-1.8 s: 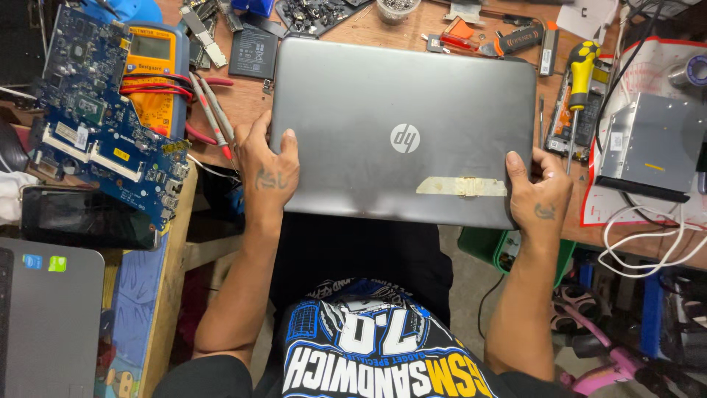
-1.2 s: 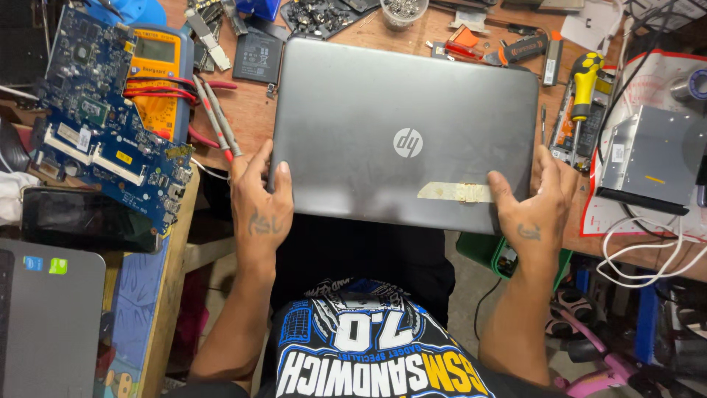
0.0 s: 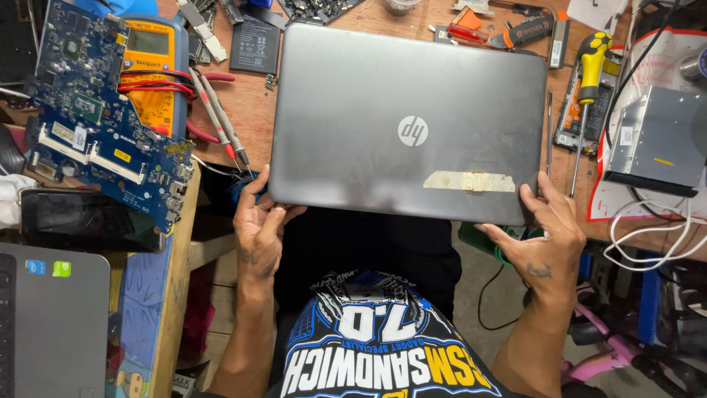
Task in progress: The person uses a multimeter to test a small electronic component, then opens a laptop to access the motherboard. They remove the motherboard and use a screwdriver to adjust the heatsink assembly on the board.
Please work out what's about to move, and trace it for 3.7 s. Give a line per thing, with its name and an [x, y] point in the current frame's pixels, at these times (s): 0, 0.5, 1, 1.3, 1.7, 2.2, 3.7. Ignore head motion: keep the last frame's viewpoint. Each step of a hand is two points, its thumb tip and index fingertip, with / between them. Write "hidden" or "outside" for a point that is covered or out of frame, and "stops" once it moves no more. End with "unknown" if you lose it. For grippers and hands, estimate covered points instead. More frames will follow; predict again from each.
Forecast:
gray HP laptop: [410, 124] [411, 124] [415, 125] [422, 122] [420, 124] [431, 145] [415, 144]
left hand: [282, 205]/[269, 167] [293, 206]/[272, 170] [292, 203]/[277, 175] [297, 198]/[278, 182] [289, 202]/[272, 186] [296, 213]/[283, 197] [383, 223]/[381, 233]
right hand: [483, 224]/[527, 186] [488, 218]/[529, 197] [501, 220]/[545, 203] [530, 211]/[577, 194] [549, 201]/[594, 187] [544, 239]/[592, 221] [700, 73]/[693, 67]

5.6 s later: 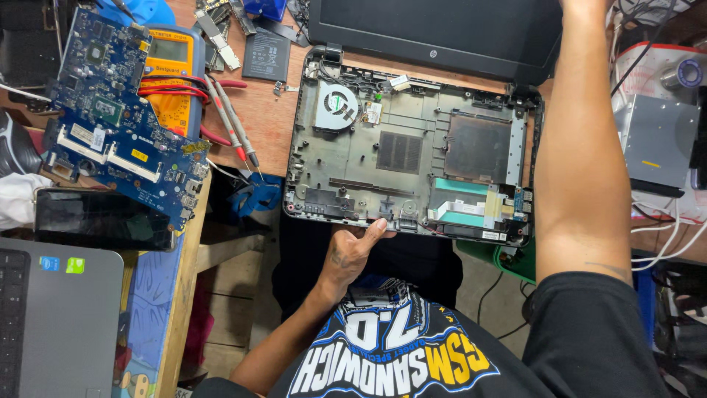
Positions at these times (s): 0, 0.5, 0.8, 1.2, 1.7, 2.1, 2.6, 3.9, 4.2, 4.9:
left hand: [384, 224]/[389, 226] [381, 221]/[386, 218] [379, 223]/[384, 225] [341, 216]/[344, 211] [303, 207]/[280, 193] [303, 207]/[281, 194] [293, 199]/[267, 186] [288, 196]/[284, 175] [288, 196]/[283, 176] [271, 193]/[271, 171]

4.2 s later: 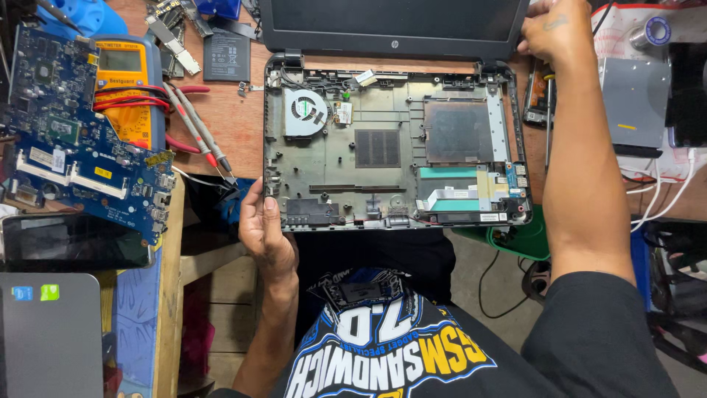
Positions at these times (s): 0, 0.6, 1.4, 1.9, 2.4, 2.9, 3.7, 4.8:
gray HP laptop: [395, 138] [386, 140] [383, 145] [384, 145] [382, 145] [381, 145] [385, 145] [389, 147]
copper heatsink assembly: hidden [579, 16] [614, 35] [680, 55] [686, 66] [681, 116] [624, 81] hidden
left hand: [270, 201]/[264, 181] [252, 199]/[250, 178] [253, 202]/[250, 182] [250, 202]/[249, 181] [250, 201]/[249, 181] [245, 203]/[248, 182] [243, 202]/[249, 178] [246, 209]/[269, 189]
right hand: [522, 19]/[519, 14] outside [615, 45]/[630, 14] [666, 64]/[681, 44] [671, 71]/[694, 52] [691, 111]/[698, 95] [615, 143]/[662, 117] [554, 16]/outside

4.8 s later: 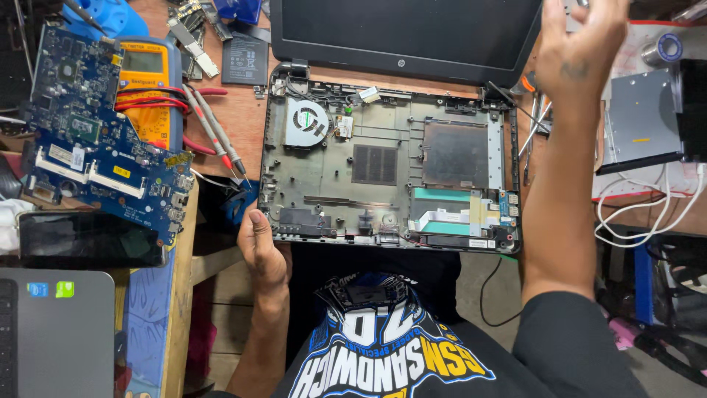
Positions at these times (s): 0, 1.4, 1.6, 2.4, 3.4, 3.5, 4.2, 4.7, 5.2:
gray HP laptop: [392, 153] [334, 145] [344, 142] [317, 130] [54, 326] [61, 335] [63, 347] [45, 360] [45, 360]
blue laptop motherboard: [96, 137] [96, 137] [96, 137] [96, 137] [96, 137] [96, 137] [96, 137] [65, 145] [123, 131]
left hand: [249, 211]/[272, 192] [199, 234]/[225, 203] [200, 231]/[230, 203] [151, 276]/[143, 250] outside outside outside outside [46, 245]/[13, 226]

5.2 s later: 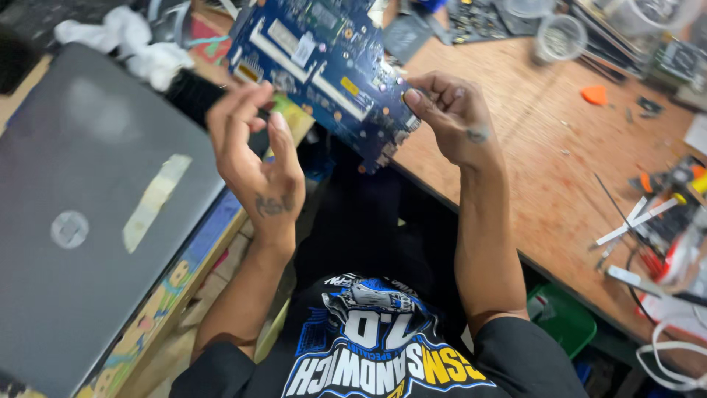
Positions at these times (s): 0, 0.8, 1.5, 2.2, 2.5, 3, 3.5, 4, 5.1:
blue laptop motherboard: [326, 61] [485, 157] [498, 169] [505, 167] stops
copper heatsink assembly: [663, 293] [663, 293] [663, 293] [667, 272] [667, 270] outside [530, 209] [477, 195] [473, 202]
left hand: [280, 116]/[270, 89] [448, 132]/[452, 115] [464, 152]/[462, 129] [465, 148]/[468, 127] [467, 149]/[470, 128] [466, 150]/[471, 130] [480, 132]/[481, 122] [499, 157]/[493, 153] [505, 160]/[495, 156]
right hand: [407, 96]/[404, 90] [547, 197]/[544, 192] [560, 198]/[567, 186] [681, 272]/[700, 283] [685, 267]/[694, 271] outside [590, 219]/[602, 230] [530, 217]/[535, 216] [602, 225]/[612, 213]

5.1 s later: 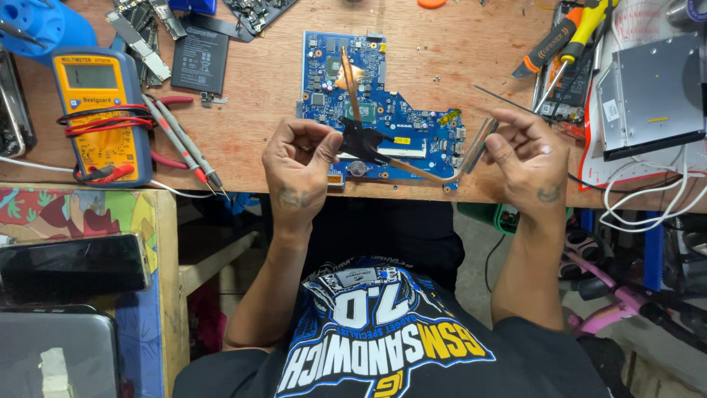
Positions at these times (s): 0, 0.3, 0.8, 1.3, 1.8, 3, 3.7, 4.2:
copper heatsink assembly: [376, 149] [402, 156] [373, 146] [331, 108] [331, 116] [361, 122] [368, 113] [370, 115]
left hand: [343, 135]/[332, 134] [366, 157]/[361, 148] [336, 150]/[331, 139] [281, 105]/[263, 93] [284, 101]/[270, 92] [323, 125]/[320, 116] [328, 120]/[328, 111] [332, 122]/[334, 118]
right hand: [490, 136]/[497, 113] [512, 130]/[516, 111] [462, 134]/[479, 88] [430, 89]/[453, 44] [428, 112]/[447, 79] [452, 105]/[472, 71] [452, 88]/[468, 52] [453, 89]/[468, 54]

